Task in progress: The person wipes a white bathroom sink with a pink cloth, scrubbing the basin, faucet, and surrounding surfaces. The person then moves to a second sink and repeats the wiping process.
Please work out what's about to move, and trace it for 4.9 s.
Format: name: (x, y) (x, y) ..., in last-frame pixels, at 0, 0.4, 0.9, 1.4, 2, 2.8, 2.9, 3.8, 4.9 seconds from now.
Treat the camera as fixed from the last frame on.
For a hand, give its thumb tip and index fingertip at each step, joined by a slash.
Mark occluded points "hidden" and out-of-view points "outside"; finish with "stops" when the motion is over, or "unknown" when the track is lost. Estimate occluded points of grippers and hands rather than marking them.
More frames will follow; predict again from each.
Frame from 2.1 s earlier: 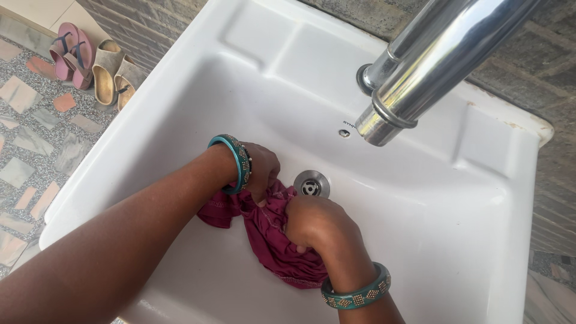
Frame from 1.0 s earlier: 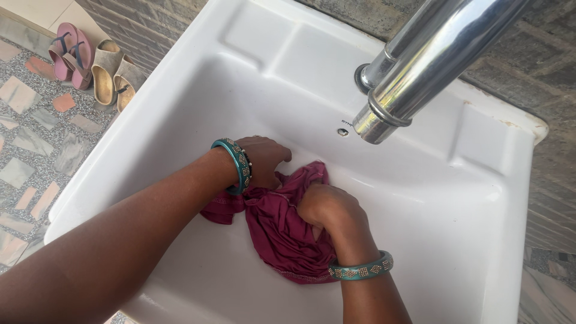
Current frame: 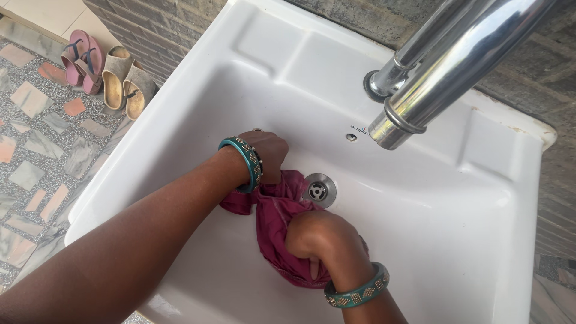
pink cloth: (277, 221) (271, 210) (270, 215) (264, 213) (288, 205) (284, 206) (284, 204) (272, 216) (273, 212)
left hand: (261, 171)/(260, 171) (260, 149)/(261, 147) (318, 180)/(322, 185) (313, 200)/(302, 186) (317, 208)/(315, 198) (322, 200)/(318, 192) (320, 199)/(318, 190) (284, 198)/(279, 162) (281, 164)/(280, 146)
right hand: (307, 238)/(310, 248) (293, 203)/(305, 194) (298, 205)/(303, 208) (298, 249)/(304, 263) (368, 203)/(381, 189) (345, 200)/(355, 182) (346, 200)/(355, 183) (300, 259)/(299, 197) (287, 233)/(310, 191)

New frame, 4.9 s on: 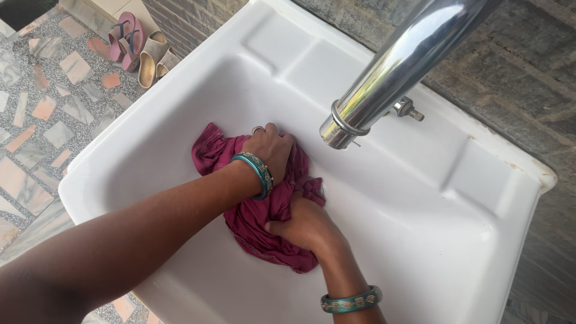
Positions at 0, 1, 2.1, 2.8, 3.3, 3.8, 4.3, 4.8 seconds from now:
pink cloth: (261, 205) (268, 224) (287, 205) (211, 279) (240, 239) (290, 197) (264, 239) (266, 216)
left hand: (277, 161)/(280, 144) (238, 247)/(279, 196) (268, 243)/(292, 162) (186, 279)/(188, 256) (232, 261)/(245, 196) (276, 215)/(297, 163) (255, 258)/(270, 223) (266, 235)/(280, 188)
right hand: (269, 227)/(301, 193) (270, 268)/(303, 278) (305, 215)/(326, 158) (234, 313)/(225, 296) (259, 253)/(256, 226) (295, 217)/(315, 176) (296, 278)/(294, 272) (286, 257)/(289, 209)

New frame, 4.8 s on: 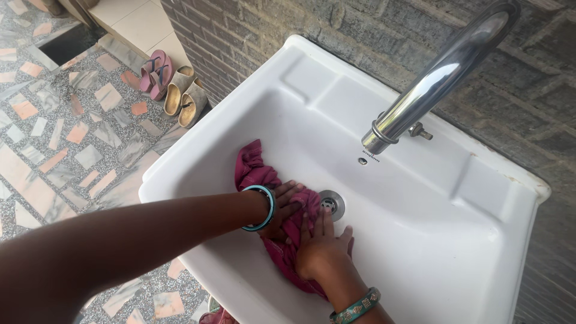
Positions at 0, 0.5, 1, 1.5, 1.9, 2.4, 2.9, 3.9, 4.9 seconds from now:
pink cloth: (288, 225) (313, 205) (312, 277) (319, 230) (336, 210) (326, 254) (328, 264) (329, 284) (451, 251)
left hand: (288, 243)/(299, 200) (312, 222)/(321, 180) (300, 289)/(306, 256) (324, 256)/(331, 221) (338, 227)/(343, 200) (334, 287)/(335, 248) (328, 290)/(341, 257) (330, 310)/(338, 273) (484, 244)/(445, 227)
right hand: (309, 261)/(309, 218) (320, 235)/(337, 201) (326, 305)/(332, 277) (329, 259)/(346, 224) (344, 233)/(361, 203) (344, 292)/(357, 254) (341, 297)/(351, 258) (346, 321)/(352, 290) (481, 247)/(505, 212)

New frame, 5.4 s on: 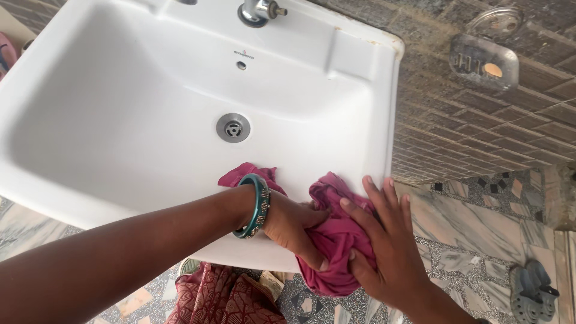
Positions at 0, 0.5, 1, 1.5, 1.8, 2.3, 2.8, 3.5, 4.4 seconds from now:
pink cloth: (331, 236) (241, 232) (99, 180) (92, 175) (128, 197) (292, 235) (290, 235) (59, 115) (171, 200)
left hand: (325, 272)/(325, 212) (205, 271)/(235, 232) (54, 219)/(113, 170) (77, 227)/(113, 165) (112, 242)/(141, 191) (282, 276)/(284, 229) (266, 275)/(283, 224) (18, 177)/(72, 120) (172, 241)/(185, 206)
right hand: (349, 248)/(348, 200) (253, 279)/(282, 220) (102, 238)/(133, 184) (87, 239)/(121, 183) (138, 256)/(166, 201) (310, 282)/(319, 220) (304, 281)/(316, 215) (31, 163)/(46, 123) (186, 270)/(205, 211)

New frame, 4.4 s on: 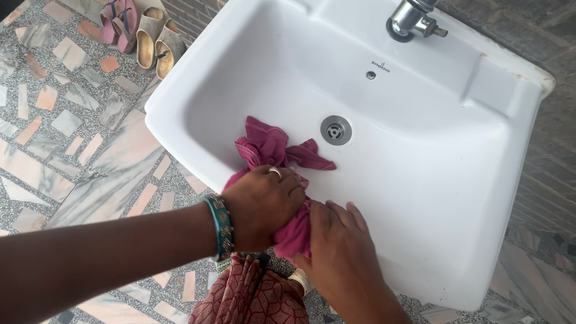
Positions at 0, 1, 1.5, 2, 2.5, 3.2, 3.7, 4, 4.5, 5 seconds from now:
pink cloth: (284, 187) (355, 215) (265, 176) (244, 152) (358, 240) (466, 163) (442, 184) (445, 188) (439, 174) (372, 191)
left hand: (276, 224)/(292, 195) (354, 267)/(372, 234) (238, 198)/(265, 177) (219, 197)/(244, 151) (361, 312)/(362, 244) (518, 173)/(442, 129) (474, 195)/(437, 160) (446, 202)/(431, 163) (441, 189)/(414, 158) (378, 218)/(369, 170)
right hand: (286, 254)/(314, 206) (379, 292)/(399, 239) (238, 227)/(277, 189) (203, 203)/(240, 166) (366, 300)/(379, 246) (490, 167)/(557, 114) (481, 180)/(528, 160) (490, 172)/(543, 150) (470, 140)/(544, 98) (396, 208)/(422, 169)

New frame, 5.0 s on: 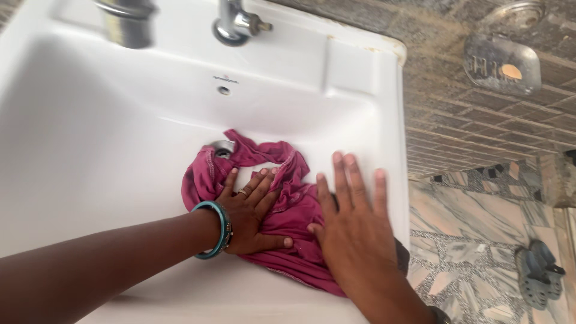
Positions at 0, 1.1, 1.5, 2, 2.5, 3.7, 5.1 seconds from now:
pink cloth: (279, 214) (122, 238) (66, 84) (133, 55) (93, 85) (70, 228) (202, 173)
left hand: (292, 243)/(275, 188) (14, 286)/(39, 252) (59, 24)/outside outside (80, 65)/(75, 13) (51, 217)/(65, 202) (200, 175)/(195, 136)
right hand: (306, 226)/(319, 173) (182, 233)/(201, 197) (78, 50)/outside (128, 35)/outside (90, 92)/(92, 27) (96, 261)/(120, 220) (200, 217)/(218, 160)

